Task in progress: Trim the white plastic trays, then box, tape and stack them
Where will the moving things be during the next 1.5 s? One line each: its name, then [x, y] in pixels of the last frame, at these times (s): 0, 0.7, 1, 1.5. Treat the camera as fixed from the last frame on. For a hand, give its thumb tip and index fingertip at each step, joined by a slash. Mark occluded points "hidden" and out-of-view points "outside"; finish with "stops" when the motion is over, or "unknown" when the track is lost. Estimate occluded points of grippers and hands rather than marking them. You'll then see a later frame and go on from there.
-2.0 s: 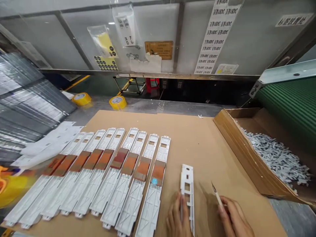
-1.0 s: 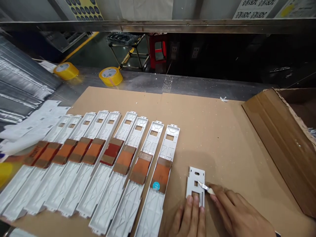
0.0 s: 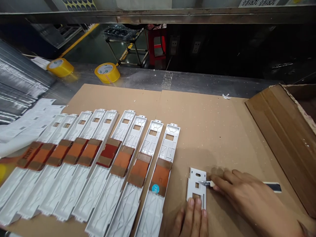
slim utility knife: [217, 184] [220, 158] [219, 179] [203, 205]
left hand: [199, 226]/[205, 210] [202, 228]/[204, 209] outside/[204, 209] outside/[204, 211]
right hand: [217, 182]/[213, 179] [211, 166]/[217, 174] [223, 184]/[219, 179] [207, 201]/[197, 187]

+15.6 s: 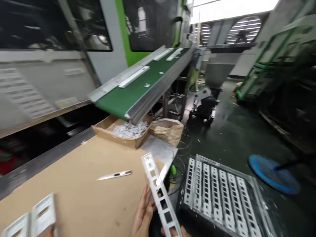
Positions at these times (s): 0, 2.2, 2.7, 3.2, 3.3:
long white plastic tray: [134, 76] [128, 71] outside outside outside

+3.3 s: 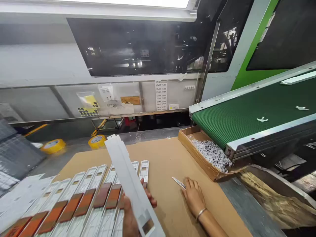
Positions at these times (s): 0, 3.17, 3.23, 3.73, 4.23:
slim utility knife: [181, 184] hidden hidden hidden [182, 224]
long white plastic tray: [132, 186] [130, 196] [129, 197] [130, 198] [132, 200]
left hand: [128, 194]/[143, 183] [132, 193]/[136, 191] [133, 193]/[133, 191] [135, 192]/[129, 190] [133, 193]/[134, 195]

